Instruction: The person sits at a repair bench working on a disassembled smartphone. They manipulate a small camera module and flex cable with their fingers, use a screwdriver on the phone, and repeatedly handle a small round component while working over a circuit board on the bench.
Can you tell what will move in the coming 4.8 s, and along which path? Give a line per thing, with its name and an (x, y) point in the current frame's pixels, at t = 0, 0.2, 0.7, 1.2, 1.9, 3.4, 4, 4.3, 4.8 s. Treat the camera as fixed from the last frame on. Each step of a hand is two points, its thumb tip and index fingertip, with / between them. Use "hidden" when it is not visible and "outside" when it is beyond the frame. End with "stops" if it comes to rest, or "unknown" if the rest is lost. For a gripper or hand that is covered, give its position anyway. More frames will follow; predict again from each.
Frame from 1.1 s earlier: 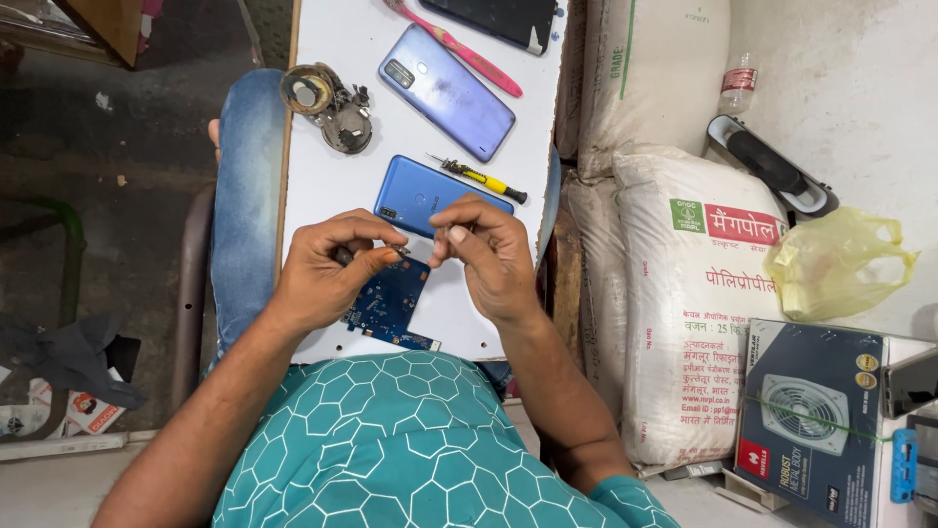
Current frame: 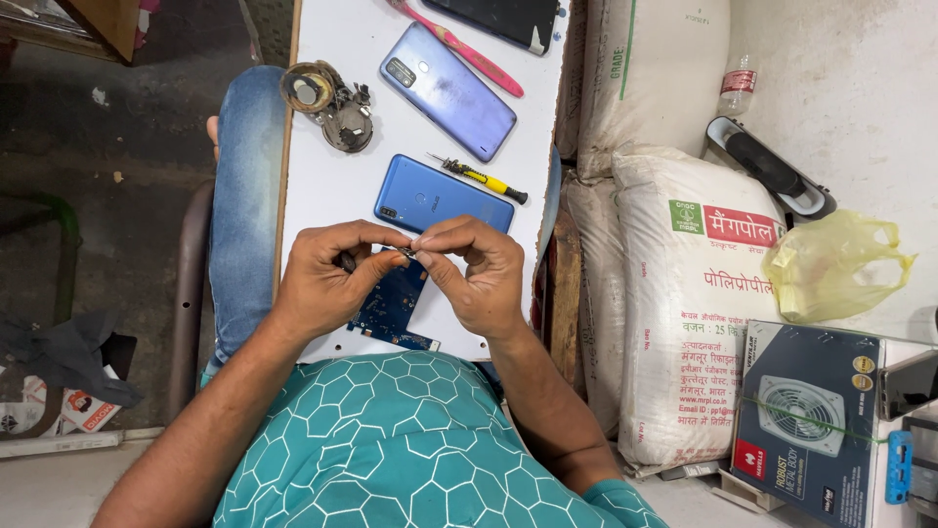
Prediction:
small camera module with flex cable: (407, 252) (409, 252) (413, 232) (422, 234) (425, 238) (398, 247) stops
left hand: (402, 260)/(406, 243) (405, 258)/(407, 242) (401, 243)/(406, 228) (412, 245)/(416, 233) (418, 239)/(422, 231) (383, 247)/(390, 236) (383, 254)/(392, 242) (376, 243)/(388, 231) (382, 248)/(392, 234)
right hand: (422, 256)/(426, 248) (423, 254)/(427, 245) (422, 227)/(427, 223) (433, 228)/(436, 225) (430, 236)/(438, 232) (418, 263)/(415, 251) (416, 258)/(412, 252) (410, 257)/(411, 254) (410, 252)/(411, 248)

